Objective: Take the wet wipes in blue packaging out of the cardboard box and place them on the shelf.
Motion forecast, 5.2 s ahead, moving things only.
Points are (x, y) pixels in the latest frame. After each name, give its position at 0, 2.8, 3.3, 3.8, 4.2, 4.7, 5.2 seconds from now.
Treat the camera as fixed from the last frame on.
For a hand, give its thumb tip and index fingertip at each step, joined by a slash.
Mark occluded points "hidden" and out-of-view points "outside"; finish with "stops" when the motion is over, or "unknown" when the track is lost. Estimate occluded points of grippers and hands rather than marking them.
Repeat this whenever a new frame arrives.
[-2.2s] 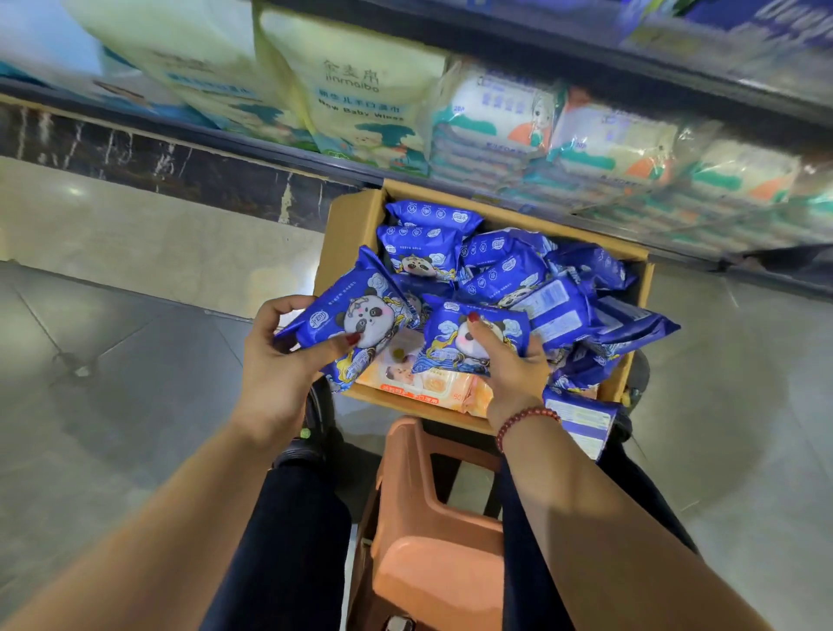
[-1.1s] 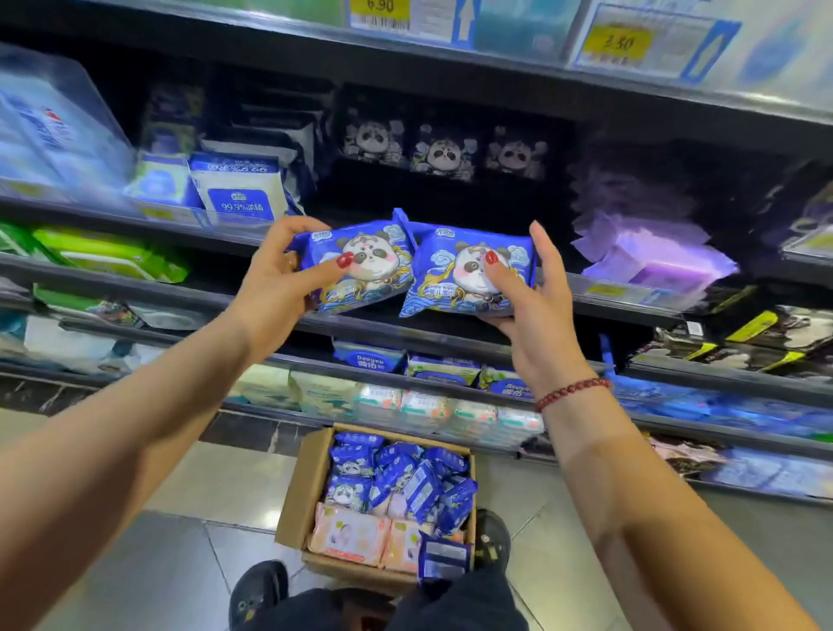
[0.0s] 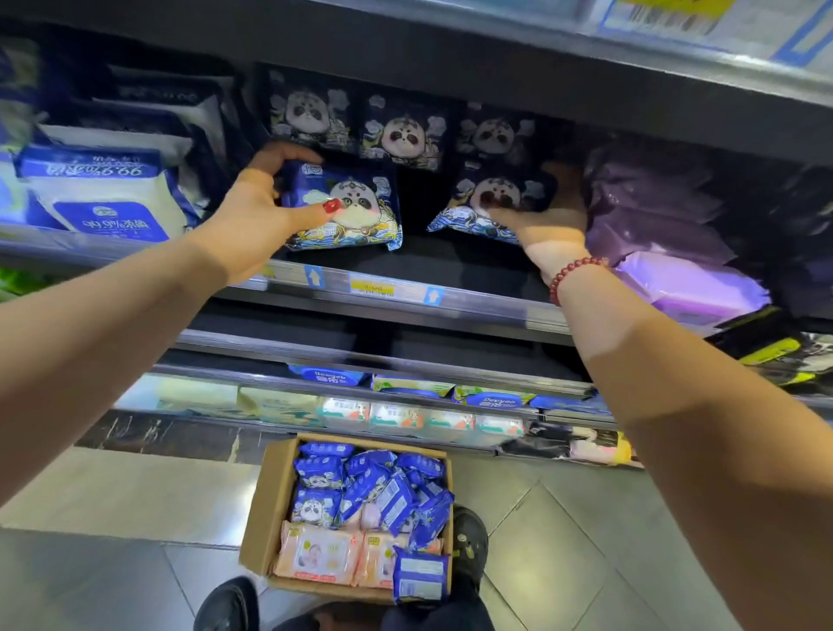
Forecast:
blue panda wet wipes pack: (342, 206) (294, 145) stops
blue panda wet wipes pack: (492, 204) (488, 156) stops
left hand: (340, 211)/(324, 161) (236, 256)/(223, 246) (267, 429)/(264, 382) (309, 506)/(302, 470) (329, 510)/(324, 485) (335, 503)/(327, 478) (321, 510)/(314, 486)

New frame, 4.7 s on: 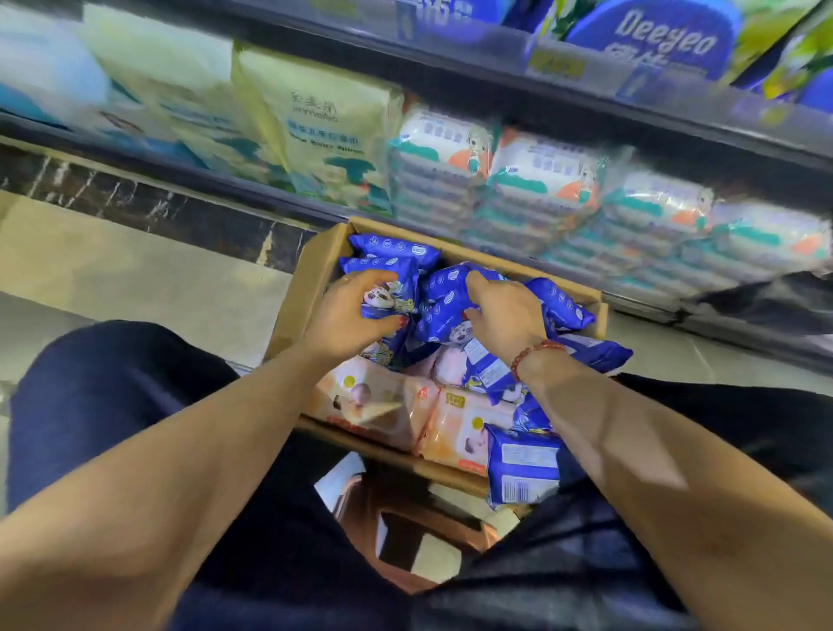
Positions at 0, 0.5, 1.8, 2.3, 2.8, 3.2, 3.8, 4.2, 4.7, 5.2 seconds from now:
blue panda wet wipes pack: (452, 310) (429, 325) (286, 277) (177, 112) hidden hidden hidden hidden hidden hidden
blue panda wet wipes pack: (384, 281) (384, 281) (388, 271) (463, 94) hidden hidden hidden hidden hidden hidden
left hand: (403, 322)/(395, 280) (378, 327)/(370, 288) (296, 280)/(261, 263) (225, 115)/(109, 11) unknown
right hand: (476, 306)/(474, 285) (467, 284)/(468, 291) (395, 283)/(394, 248) (491, 135)/(512, 37) unknown

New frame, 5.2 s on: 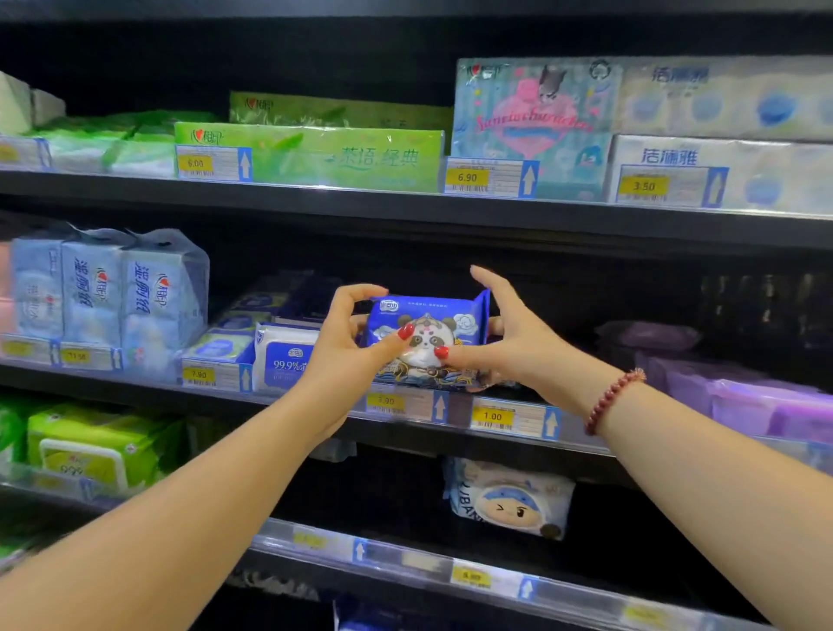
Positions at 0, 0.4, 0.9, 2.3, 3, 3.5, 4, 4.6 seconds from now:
blue panda wet wipes pack: (427, 341) (509, 315) (498, 362) hidden hidden hidden hidden hidden
left hand: (413, 329)/(389, 294) (417, 379)/(406, 350) (411, 384)/(399, 387) outside outside outside outside outside
right hand: (442, 354)/(458, 274) (518, 331)/(528, 288) (508, 368)/(506, 332) outside outside outside outside outside

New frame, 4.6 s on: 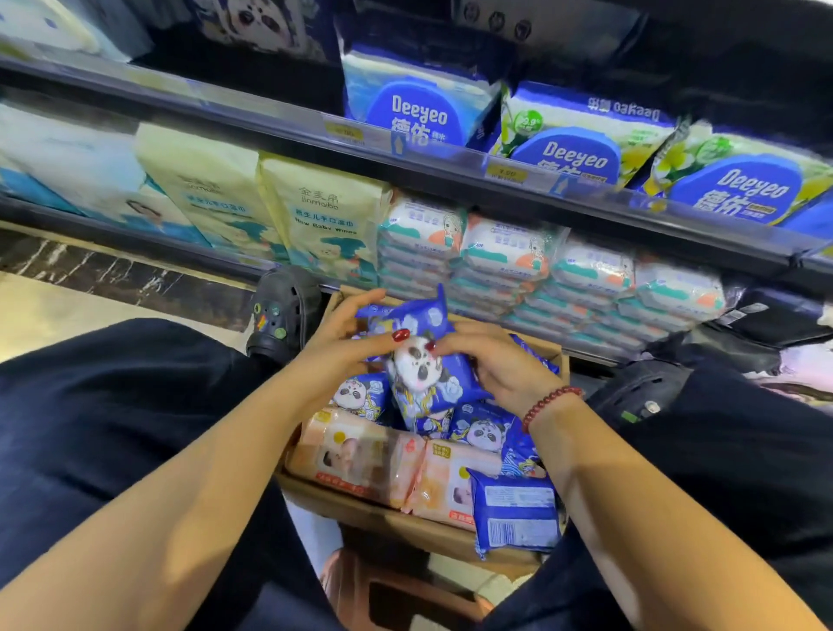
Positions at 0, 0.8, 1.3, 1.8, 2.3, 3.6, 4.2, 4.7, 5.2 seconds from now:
blue panda wet wipes pack: (419, 360) (325, 351) (339, 321) outside hidden hidden hidden hidden hidden
blue panda wet wipes pack: hidden (432, 402) (438, 373) (706, 48) hidden outside hidden hidden hidden
left hand: (410, 350)/(397, 301) (313, 333)/(293, 335) (321, 304)/(292, 296) outside unknown
right hand: (424, 357)/(418, 351) (428, 410)/(425, 359) (440, 373)/(462, 330) (739, 18)/outside unknown

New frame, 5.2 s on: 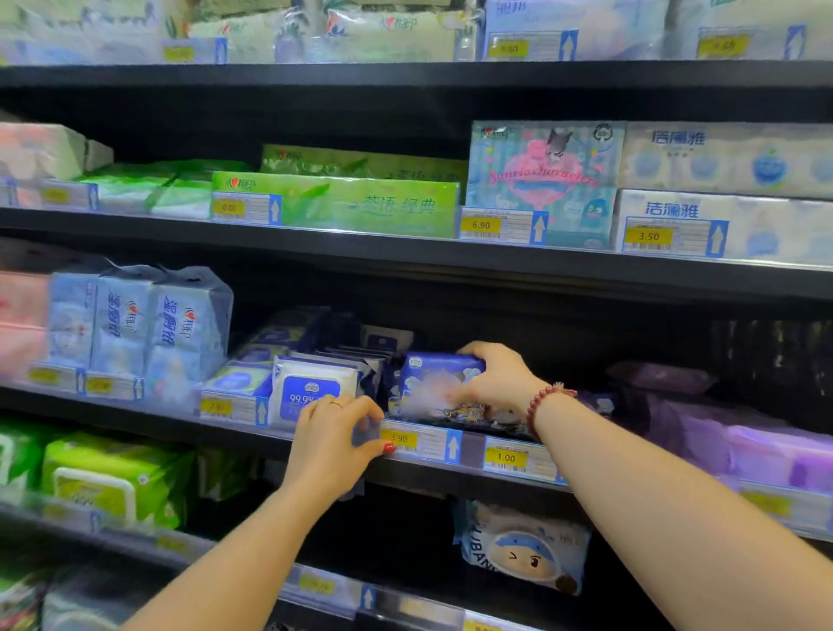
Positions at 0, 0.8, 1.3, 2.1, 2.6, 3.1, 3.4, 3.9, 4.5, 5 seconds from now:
blue panda wet wipes pack: (440, 386) (417, 397) stops
left hand: (393, 440)/(384, 421) (391, 439)/(381, 417) (387, 478)/(390, 424) outside outside outside outside outside outside outside
right hand: (446, 403)/(451, 364) (423, 409)/(437, 370) (454, 423)/(470, 391) outside outside outside outside outside outside outside

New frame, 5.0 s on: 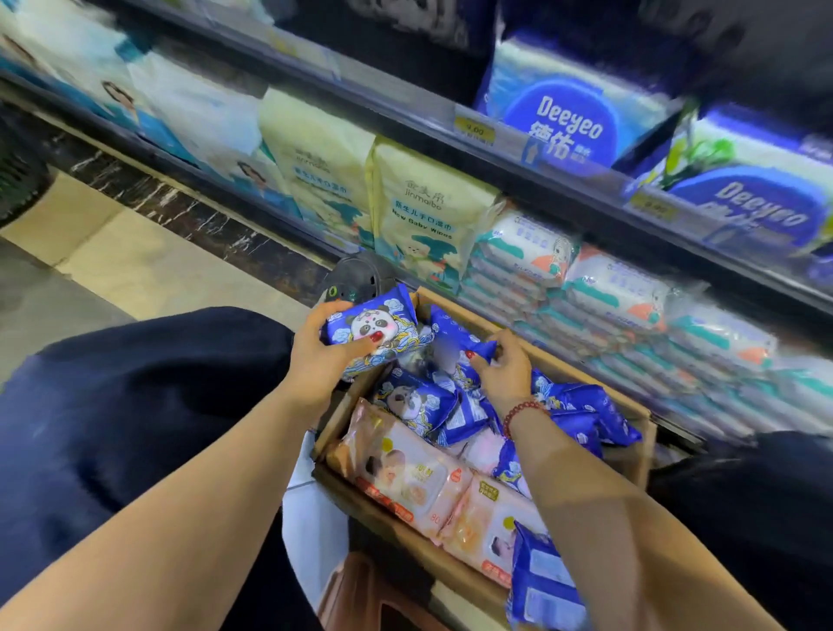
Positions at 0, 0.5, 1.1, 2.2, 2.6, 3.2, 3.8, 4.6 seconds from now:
blue panda wet wipes pack: (374, 329) (381, 214) hidden hidden hidden hidden hidden hidden
blue panda wet wipes pack: (457, 345) (563, 267) hidden hidden hidden hidden hidden hidden
left hand: (377, 343)/(356, 312) (395, 247)/(361, 164) unknown
right hand: (471, 361)/(482, 356) (633, 264)/(663, 260) unknown

